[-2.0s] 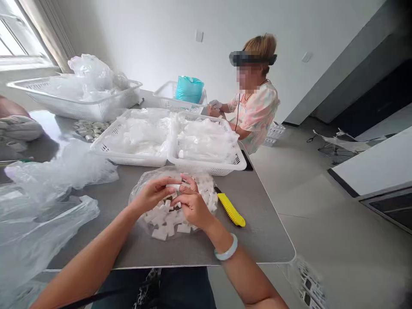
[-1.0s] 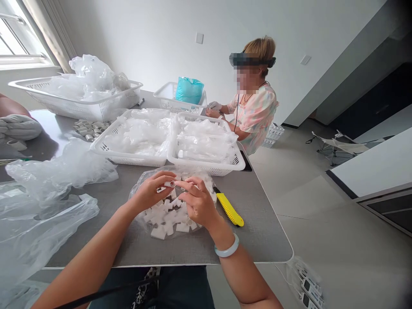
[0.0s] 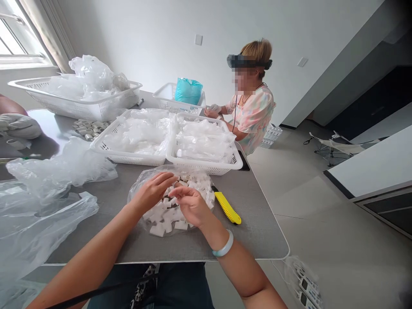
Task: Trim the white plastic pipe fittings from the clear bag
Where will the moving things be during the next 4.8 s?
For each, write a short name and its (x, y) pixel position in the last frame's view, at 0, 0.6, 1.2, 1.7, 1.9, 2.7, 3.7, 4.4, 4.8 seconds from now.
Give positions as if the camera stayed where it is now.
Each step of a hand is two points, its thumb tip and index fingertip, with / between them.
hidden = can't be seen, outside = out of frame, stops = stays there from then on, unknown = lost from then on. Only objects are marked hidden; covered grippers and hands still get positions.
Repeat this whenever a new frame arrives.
yellow utility knife: (226, 206) (226, 206) (226, 206) (226, 206) (226, 206) (226, 206) (233, 184) (188, 184) (189, 187)
white plastic pipe fitting: (171, 189) (172, 182) (171, 179) (173, 182) (163, 172) (174, 183) (176, 180) (177, 182) (181, 184)
left hand: (166, 182)/(177, 180) (174, 184)/(177, 179) (171, 176)/(173, 176) (175, 183)/(172, 179) (166, 172)/(166, 166) (174, 182)/(172, 178) (177, 184)/(177, 180) (178, 186)/(183, 178) (179, 189)/(181, 184)
right hand: (173, 197)/(165, 198) (177, 187)/(174, 183) (184, 196)/(171, 199) (182, 194)/(172, 201) (191, 187)/(181, 191) (177, 195)/(171, 195) (228, 183)/(225, 173) (183, 186)/(183, 186) (177, 190)/(187, 193)

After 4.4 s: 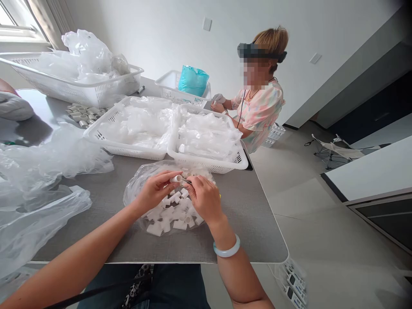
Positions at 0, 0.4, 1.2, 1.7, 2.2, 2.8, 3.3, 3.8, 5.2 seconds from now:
left hand: (179, 183)/(184, 175) (179, 187)/(181, 181) (180, 186)/(179, 182) (180, 184)/(180, 179) (178, 182)/(183, 179) (178, 183)/(185, 182) (176, 180)/(183, 182) (177, 181)/(186, 179) (178, 182)/(181, 172)
right hand: (184, 184)/(183, 183) (177, 188)/(187, 191) (179, 187)/(186, 193) (181, 186)/(187, 186) (181, 186)/(189, 191) stops

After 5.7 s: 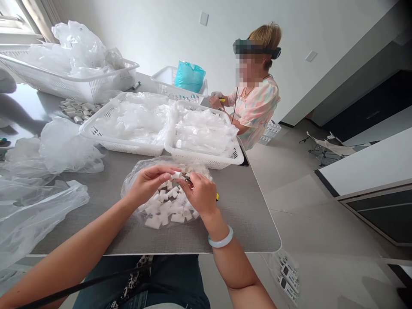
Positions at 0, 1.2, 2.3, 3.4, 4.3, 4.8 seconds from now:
white plastic pipe fitting: (176, 175) (177, 175) (179, 185) (174, 174) stops
left hand: (171, 176)/(176, 176) (172, 178)/(179, 176) (178, 183)/(182, 179) (176, 178)/(180, 168) stops
right hand: (177, 180)/(188, 188) (177, 178)/(187, 192) (185, 176)/(186, 179) (176, 182)/(187, 184) (178, 180)/(187, 186) (180, 179)/(186, 187)

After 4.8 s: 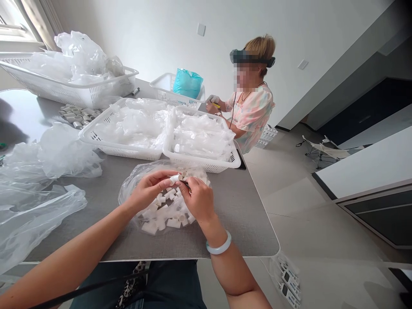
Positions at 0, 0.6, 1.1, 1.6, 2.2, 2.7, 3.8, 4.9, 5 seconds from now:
right hand: (178, 183)/(184, 190) (177, 185)/(184, 190) (177, 184)/(184, 193) (175, 185)/(184, 192) (177, 182)/(184, 193) (176, 182)/(184, 193) (175, 186)/(184, 190) (171, 189)/(186, 197) (172, 189)/(186, 196)

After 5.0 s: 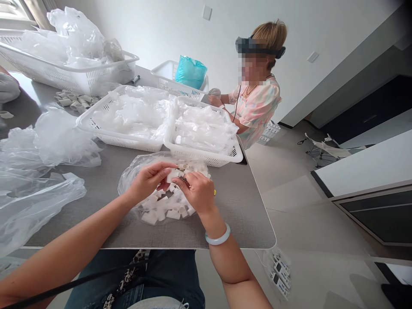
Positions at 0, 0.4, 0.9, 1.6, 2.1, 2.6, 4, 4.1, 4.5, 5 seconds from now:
left hand: (172, 170)/(178, 170) (176, 183)/(184, 166) (176, 177)/(184, 168) (174, 170)/(179, 181) (174, 176)/(182, 168) unknown
right hand: (172, 181)/(186, 188) (173, 180)/(185, 186) (175, 180)/(183, 186) (175, 178)/(184, 185) (177, 176)/(184, 184) (180, 176)/(185, 185) (176, 180)/(186, 186) stops

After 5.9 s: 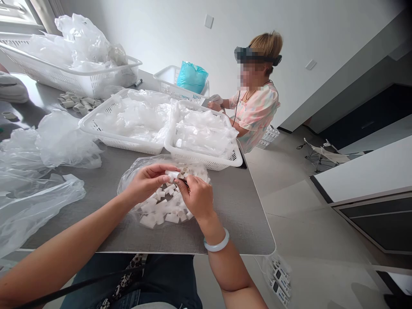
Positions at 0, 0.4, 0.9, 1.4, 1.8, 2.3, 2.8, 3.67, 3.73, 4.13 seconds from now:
yellow utility knife: (185, 182) (185, 181) (185, 184) (190, 182) (208, 194) stops
left hand: (172, 178)/(176, 170) (174, 179)/(178, 170) (176, 180)/(175, 175) (173, 178)/(172, 176) (177, 182)/(171, 175) (178, 183)/(174, 179) (178, 189)/(173, 182) unknown
right hand: (175, 181)/(184, 189) (178, 179)/(184, 190) (175, 179)/(183, 191) (182, 175)/(186, 190) (190, 178)/(188, 177) (174, 181)/(171, 183) (191, 184)/(180, 175) (175, 188)/(164, 200) (175, 187)/(166, 200) (174, 189)/(165, 196)

